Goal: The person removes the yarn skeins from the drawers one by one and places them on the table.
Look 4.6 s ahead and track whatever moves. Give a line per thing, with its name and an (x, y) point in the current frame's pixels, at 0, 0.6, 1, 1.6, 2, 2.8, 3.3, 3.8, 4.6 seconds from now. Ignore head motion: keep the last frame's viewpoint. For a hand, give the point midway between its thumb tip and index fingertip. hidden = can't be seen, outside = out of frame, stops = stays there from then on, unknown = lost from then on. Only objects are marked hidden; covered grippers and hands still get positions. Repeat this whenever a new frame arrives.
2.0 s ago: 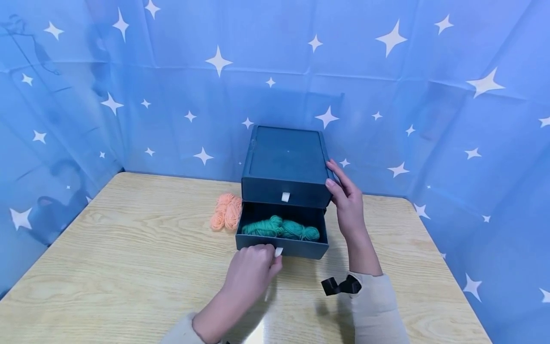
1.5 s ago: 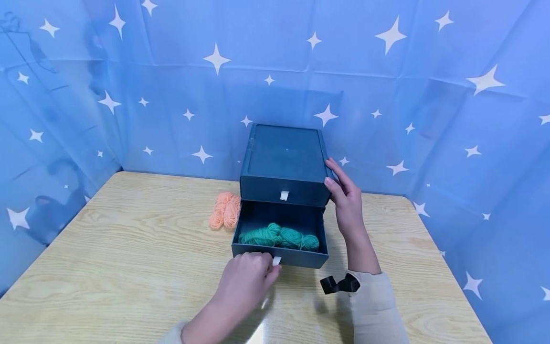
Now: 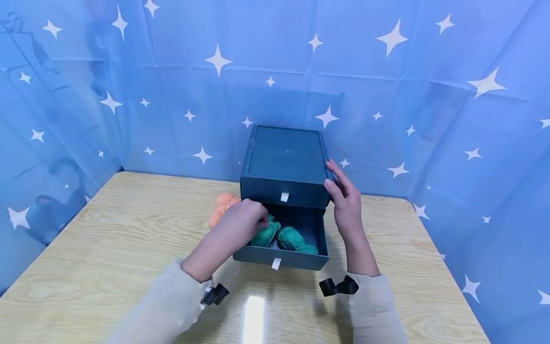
green yarn skein: (266, 233) (243, 211) (216, 196) (206, 198) (208, 208) stops
left hand: (271, 227) (250, 205) (222, 188) (211, 191) (213, 200) (224, 188) (270, 217) (309, 239) (295, 239)

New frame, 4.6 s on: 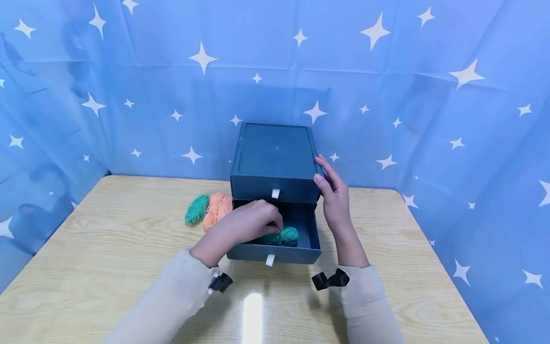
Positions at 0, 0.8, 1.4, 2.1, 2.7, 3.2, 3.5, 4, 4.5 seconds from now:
green yarn skein: (282, 236) (252, 214) (203, 186) (180, 197) (186, 208) stops
left hand: (287, 235) (255, 214) (201, 184) (179, 195) (187, 203) (189, 197) (214, 198) (258, 258) (275, 274)

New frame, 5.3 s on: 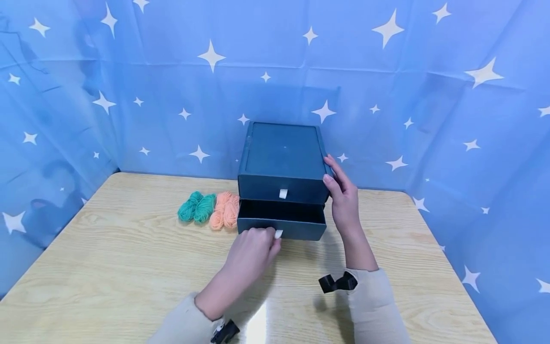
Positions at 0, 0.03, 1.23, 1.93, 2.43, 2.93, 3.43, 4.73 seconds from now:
dark teal drawer with white tab: (282, 229) (282, 228) (281, 210) stops
dark teal drawer with white tab: hidden hidden (281, 229) (280, 234) (279, 255) (277, 274) stops
left hand: (279, 245) (280, 244) (283, 241) (277, 246) (275, 270) (275, 292) (286, 265) (291, 247)

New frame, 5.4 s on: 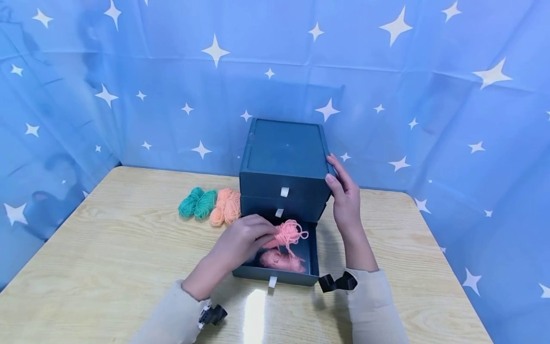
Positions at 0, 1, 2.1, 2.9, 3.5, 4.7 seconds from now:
coral pink yarn skein: (284, 234) (218, 189) (175, 194) (179, 200) stops
light pink yarn skein: (281, 262) (281, 262) (281, 262) (281, 262) (281, 262) (272, 251)
left hand: (284, 237) (215, 187) (177, 188) (185, 192) (230, 217) (277, 254)

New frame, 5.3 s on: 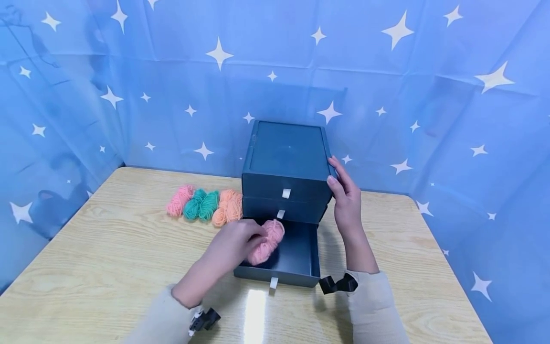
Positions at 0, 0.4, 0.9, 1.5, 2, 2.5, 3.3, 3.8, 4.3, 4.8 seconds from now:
dark teal drawer with white tab: (277, 274) (277, 274) (277, 274) (277, 274) (277, 274) (277, 274) (277, 274) (281, 276) (280, 272) (280, 260)
light pink yarn skein: (266, 242) (238, 218) (183, 188) (159, 191) (163, 201) stops
left hand: (273, 239) (240, 217) (186, 183) (165, 187) (171, 196) (179, 196) (258, 273) (272, 301) (276, 291) (275, 280)

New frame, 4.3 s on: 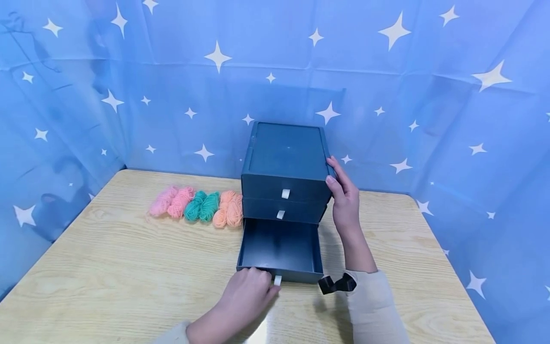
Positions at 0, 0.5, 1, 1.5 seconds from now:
dark teal drawer with white tab: (280, 272) (280, 261) (280, 238) (281, 228)
left hand: (276, 291) (275, 280) (276, 255) (278, 243)

